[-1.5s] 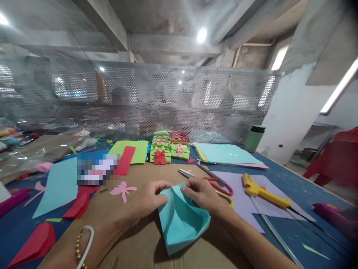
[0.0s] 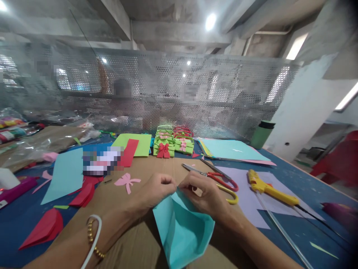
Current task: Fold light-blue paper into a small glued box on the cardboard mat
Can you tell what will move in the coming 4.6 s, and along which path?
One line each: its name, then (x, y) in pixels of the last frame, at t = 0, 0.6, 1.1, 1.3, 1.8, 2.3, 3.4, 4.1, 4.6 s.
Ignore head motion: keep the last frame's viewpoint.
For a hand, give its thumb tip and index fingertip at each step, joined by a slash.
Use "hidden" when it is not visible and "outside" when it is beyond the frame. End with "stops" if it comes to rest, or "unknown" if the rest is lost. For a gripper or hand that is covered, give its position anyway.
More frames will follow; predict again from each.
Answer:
left hand: (175, 189)/(174, 193) (175, 186)/(173, 192) (177, 187)/(175, 196) (177, 188)/(174, 197) (181, 186)/(171, 196) (178, 189)/(170, 197) (176, 189)/(170, 197) (176, 189)/(168, 197) (178, 188)/(167, 198)
right hand: (184, 188)/(181, 192) (183, 190)/(177, 193) (182, 188)/(183, 194) (182, 189)/(185, 197) (183, 190)/(185, 197) (182, 190)/(183, 195) (180, 190)/(188, 200) (180, 188)/(187, 200) (181, 192)/(182, 200)

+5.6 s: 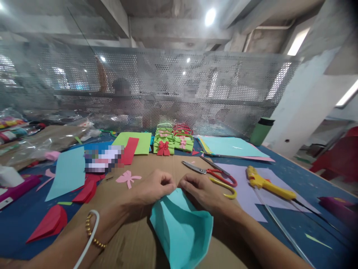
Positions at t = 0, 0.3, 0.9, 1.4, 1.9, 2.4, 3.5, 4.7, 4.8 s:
light-blue folded paper box: (181, 228) (182, 230) (181, 232) (177, 230) (176, 232) (175, 232) (176, 235) (180, 189) (179, 189)
left hand: (175, 189)/(171, 194) (177, 190)/(169, 197) (177, 192)/(173, 195) (174, 190)/(170, 196) (174, 191)/(166, 195) (174, 190)/(166, 194) (174, 197)/(173, 200) (163, 153)/(165, 161) (170, 161)/(169, 168)
right hand: (180, 184)/(183, 193) (180, 189)/(182, 195) (180, 189)/(184, 195) (179, 186)/(187, 197) (182, 194)/(182, 199) (181, 195)/(181, 198) (184, 198)/(183, 201) (196, 168)/(199, 173) (196, 167)/(199, 173)

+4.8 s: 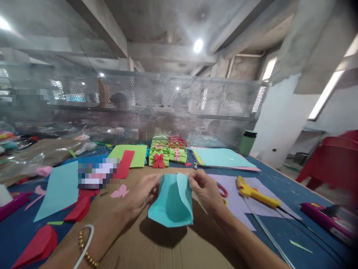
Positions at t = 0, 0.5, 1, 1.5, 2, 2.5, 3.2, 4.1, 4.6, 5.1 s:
light-blue folded paper box: (172, 201) (168, 206) (175, 218) (180, 234) (177, 235) (177, 242) (180, 246) (171, 230) (173, 226) (178, 234)
left hand: (164, 173)/(163, 180) (167, 183)/(163, 187) (171, 189)/(166, 194) (175, 196)/(167, 208) (172, 195)/(168, 206) (171, 202)/(169, 210) (172, 201)/(167, 211) (170, 190)/(166, 199) (172, 193)/(166, 202) (177, 199)/(168, 209)
right hand: (188, 179)/(191, 184) (181, 183)/(186, 191) (183, 179)/(181, 189) (177, 197)/(180, 202) (178, 197)/(179, 201) (181, 203)/(179, 206) (179, 202)/(181, 207) (181, 204)/(170, 193) (181, 196)/(179, 197) (177, 195)/(179, 203)

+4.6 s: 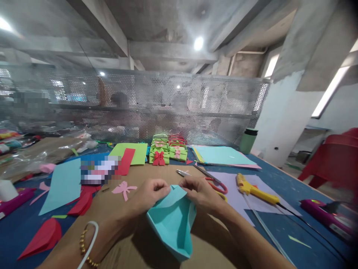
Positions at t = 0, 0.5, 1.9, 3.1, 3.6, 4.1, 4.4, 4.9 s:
light-blue folded paper box: (172, 220) (177, 227) (173, 230) (171, 232) (170, 234) (169, 231) (172, 236) (174, 240)
left hand: (172, 189)/(166, 198) (177, 194)/(167, 204) (175, 195)/(168, 202) (173, 197)/(170, 204) (174, 197)/(170, 202) (171, 193)/(170, 199) (173, 200)/(172, 205) (172, 204)/(169, 208)
right hand: (181, 192)/(179, 193) (177, 191)/(179, 198) (179, 194)/(176, 195) (180, 200)/(178, 201) (183, 202)/(181, 204) (176, 195)/(180, 203) (179, 198)/(181, 204) (181, 202)/(181, 207)

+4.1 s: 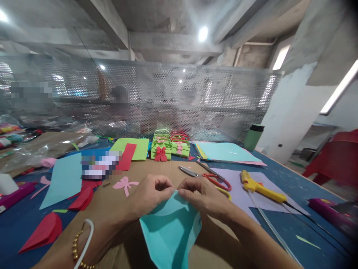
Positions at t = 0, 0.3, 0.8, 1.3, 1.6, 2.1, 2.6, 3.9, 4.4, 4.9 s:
light-blue folded paper box: (171, 229) (175, 234) (176, 238) (177, 236) (175, 226) (180, 200) (173, 209) (171, 185) (170, 189) (171, 189)
yellow hot glue gun: (258, 188) (258, 188) (258, 188) (258, 188) (258, 188) (258, 188) (258, 190) (222, 170) (216, 175) (215, 176)
left hand: (173, 190)/(172, 196) (175, 197)/(175, 203) (174, 201)/(171, 206) (179, 195)/(173, 201) (182, 194)/(175, 196) (177, 182)/(176, 188) (175, 187)/(176, 191) (170, 172)/(177, 170) (171, 176)/(179, 172) (171, 178)/(180, 175)
right hand: (178, 192)/(183, 200) (182, 196)/(183, 201) (184, 200)/(184, 204) (181, 196)/(186, 201) (182, 187)/(186, 195) (220, 169)/(220, 182) (272, 193)/(267, 191) (222, 181)/(211, 175) (216, 181)/(214, 192) (216, 183)/(212, 191)

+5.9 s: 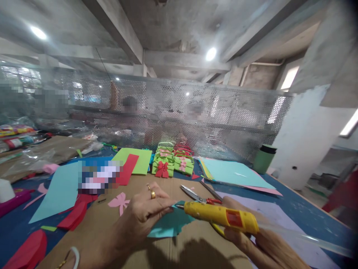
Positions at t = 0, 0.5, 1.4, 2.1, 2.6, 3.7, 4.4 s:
light-blue folded paper box: (171, 221) (171, 221) (170, 222) (169, 223) (170, 222) (169, 249) (157, 258)
yellow hot glue gun: (222, 215) (222, 215) (222, 214) (221, 216) (229, 206) (224, 203) (215, 211)
left hand: (169, 207)/(181, 209) (170, 207)/(181, 210) (170, 209)/(179, 209) (169, 208)/(178, 211) (167, 202)/(172, 197) (170, 203)/(162, 206) (169, 213)/(163, 218)
right hand: (223, 233)/(211, 215) (223, 227)/(213, 227) (226, 229)/(219, 231) (225, 228)/(221, 236) (232, 219)/(224, 230) (226, 217)/(218, 219) (218, 224)/(219, 233)

